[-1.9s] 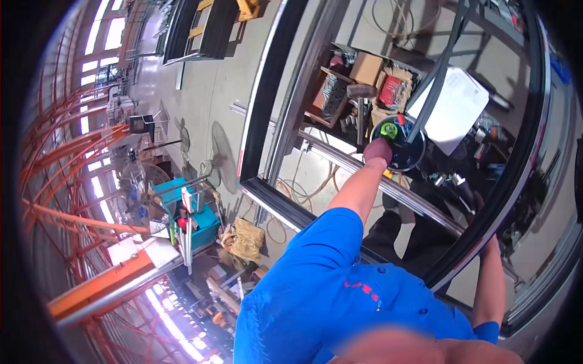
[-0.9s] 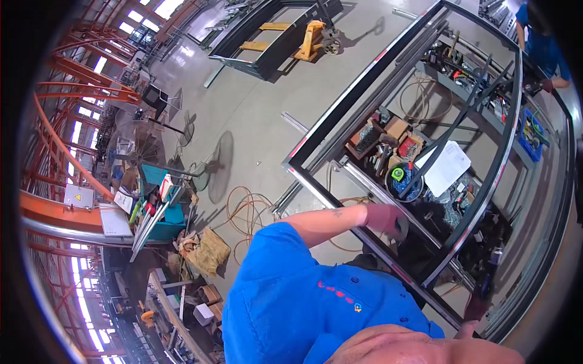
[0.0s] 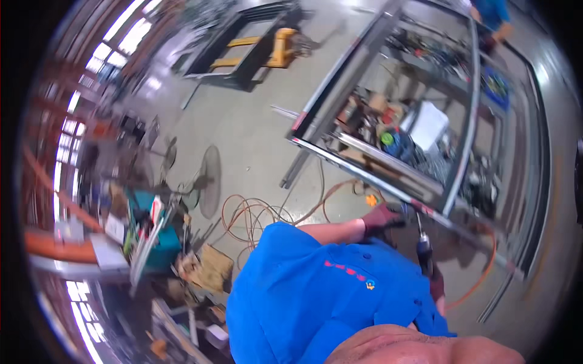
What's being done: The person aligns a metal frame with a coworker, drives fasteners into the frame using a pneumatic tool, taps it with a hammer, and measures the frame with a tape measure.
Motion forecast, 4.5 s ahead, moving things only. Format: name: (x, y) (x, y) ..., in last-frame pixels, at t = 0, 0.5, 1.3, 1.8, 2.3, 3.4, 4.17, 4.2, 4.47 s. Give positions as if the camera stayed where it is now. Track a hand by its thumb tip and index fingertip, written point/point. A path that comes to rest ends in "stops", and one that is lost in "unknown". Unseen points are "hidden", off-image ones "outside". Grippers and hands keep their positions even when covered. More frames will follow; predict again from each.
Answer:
pneumatic screwdriver: (424, 253) (398, 283) (403, 269) (411, 261) (412, 256) (415, 253) (420, 250) stops
small screw: hidden (399, 235) (420, 231) (436, 230) (436, 225) (438, 225) (440, 223) (440, 224) hidden
left hand: (404, 220)/(409, 216) (400, 239)/(403, 241) (418, 235)/(419, 235) (445, 193)/(437, 187) (454, 191)/(448, 193) (454, 193)/(445, 192) (450, 189)/(442, 191) stops
right hand: (421, 268)/(426, 262) (395, 298)/(395, 292) (397, 283)/(393, 278) (408, 273)/(402, 269) (407, 268)/(402, 267) (411, 265)/(404, 265) (417, 263)/(409, 263) stops

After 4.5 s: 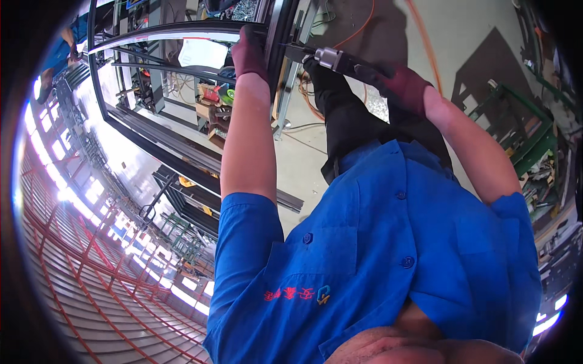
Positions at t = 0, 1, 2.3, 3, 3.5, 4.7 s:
pneumatic screwdriver: (343, 63) (331, 62) (351, 64) (339, 60) (347, 60) (383, 64)
left hand: (248, 29)/(260, 32) (252, 25)/(265, 30) (320, 40)/(331, 40) (281, 46)/(288, 34) (279, 41)/(287, 30) (344, 49)/(360, 49)
right hand: (359, 73)/(369, 72) (343, 73)/(358, 71) (382, 63)/(371, 67) (350, 81)/(360, 77) (357, 80)/(365, 72) (370, 97)/(360, 72)

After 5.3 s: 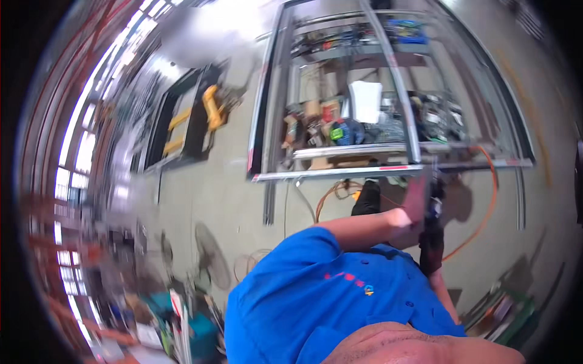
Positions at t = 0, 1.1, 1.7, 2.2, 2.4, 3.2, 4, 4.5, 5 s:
pneumatic screwdriver: (434, 218) (424, 224) (421, 223) (417, 219) (417, 218) (418, 216) (417, 210) (417, 209) (415, 203)
small screw: hidden (429, 175) (418, 176) (415, 177) (416, 176) (419, 176) hidden hidden hidden
left hand: (438, 184)/(438, 181) (427, 181)/(430, 187) (405, 134)/(399, 144) (414, 142)/(407, 151) (414, 141)/(405, 150) (417, 141)/(409, 147) (417, 142)/(409, 151) stops
right hand: (422, 234)/(427, 221) (423, 237)/(423, 234) (421, 234)/(419, 234) (418, 230)/(413, 233) (417, 229)/(413, 234) (417, 228)/(414, 231) (417, 223)/(414, 226) (418, 218)/(414, 224) (414, 213)/(412, 217)

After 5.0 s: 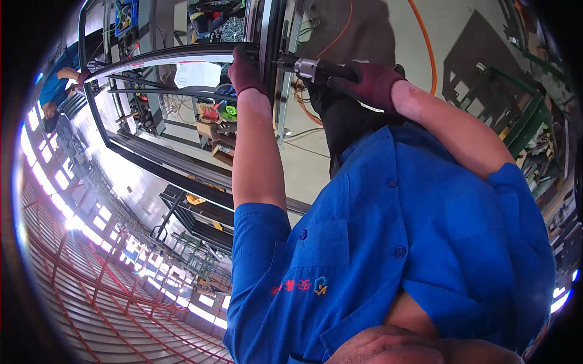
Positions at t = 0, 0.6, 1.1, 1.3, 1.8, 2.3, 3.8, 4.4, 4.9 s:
pneumatic screwdriver: (321, 71) (349, 79) (347, 79) (348, 79) (353, 80) (352, 81) (342, 69) (334, 64) (326, 64)
left hand: (236, 46)/(253, 50) (220, 84)/(222, 74) (278, 74)/(277, 63) (283, 71)/(285, 60) (297, 80)/(288, 65) (279, 72)/(285, 65) (237, 45)/(252, 43) (243, 47)/(254, 44) (243, 46)/(257, 45)
right hand: (332, 86)/(342, 75) (365, 94)/(373, 88) (366, 97)/(369, 86) (369, 97)/(372, 86) (372, 100)/(373, 88) (371, 100)/(373, 87) (357, 86)/(366, 76) (345, 78)/(356, 70) (336, 81)/(350, 65)

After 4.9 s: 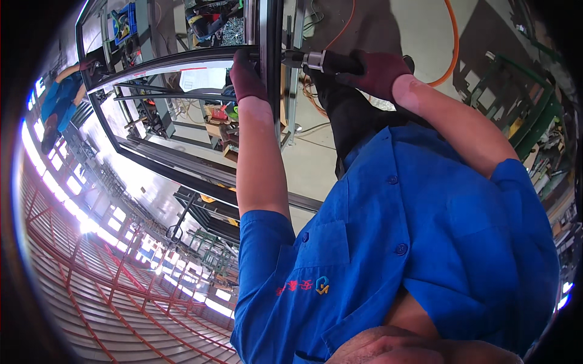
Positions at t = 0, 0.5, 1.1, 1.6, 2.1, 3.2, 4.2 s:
pneumatic screwdriver: (329, 62) (344, 70) (198, 5) outside outside stops
green tape measure: (237, 112) (237, 112) (237, 112) (237, 112) (250, 105) (213, 156) (239, 39)
left hand: (241, 49)/(255, 46) (260, 52)/(261, 45) (247, 48)/(250, 52) (251, 117)/(252, 121) (254, 100)/(252, 99) (211, 155)/(208, 146) (284, 216)/(284, 214)
right hand: (341, 79)/(355, 61) (382, 89)/(377, 60) outside outside outside (217, 156)/(226, 147) (250, 40)/(255, 32)

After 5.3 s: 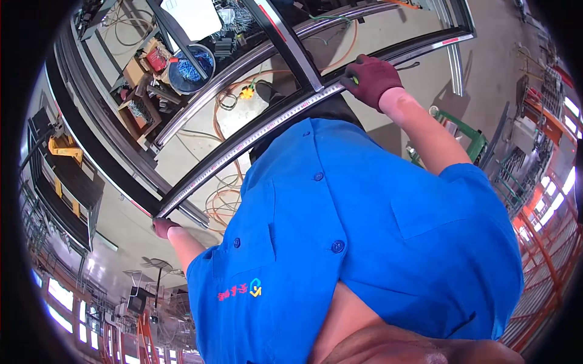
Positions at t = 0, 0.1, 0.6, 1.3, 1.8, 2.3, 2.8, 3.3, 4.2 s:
green tape measure: (355, 80) (354, 81) (355, 85) (397, 101) (383, 110) (354, 87) (325, 112) (311, 117) (292, 123)
left hand: (150, 221)/(152, 219) (148, 220)/(150, 220) (145, 224)/(147, 224) (158, 110)/(149, 100) (315, 78)/(308, 74) (359, 95)/(351, 74) (336, 98)/(328, 101) (318, 98)/(309, 103) (308, 108)/(288, 106)
right hand: (345, 83)/(351, 76) (344, 84)/(351, 78) (345, 90)/(350, 83) (389, 96)/(385, 98) (382, 93)/(375, 91) (352, 80)/(347, 77) (373, 71)/(372, 81) (371, 69)/(368, 77) (367, 70)/(366, 78)

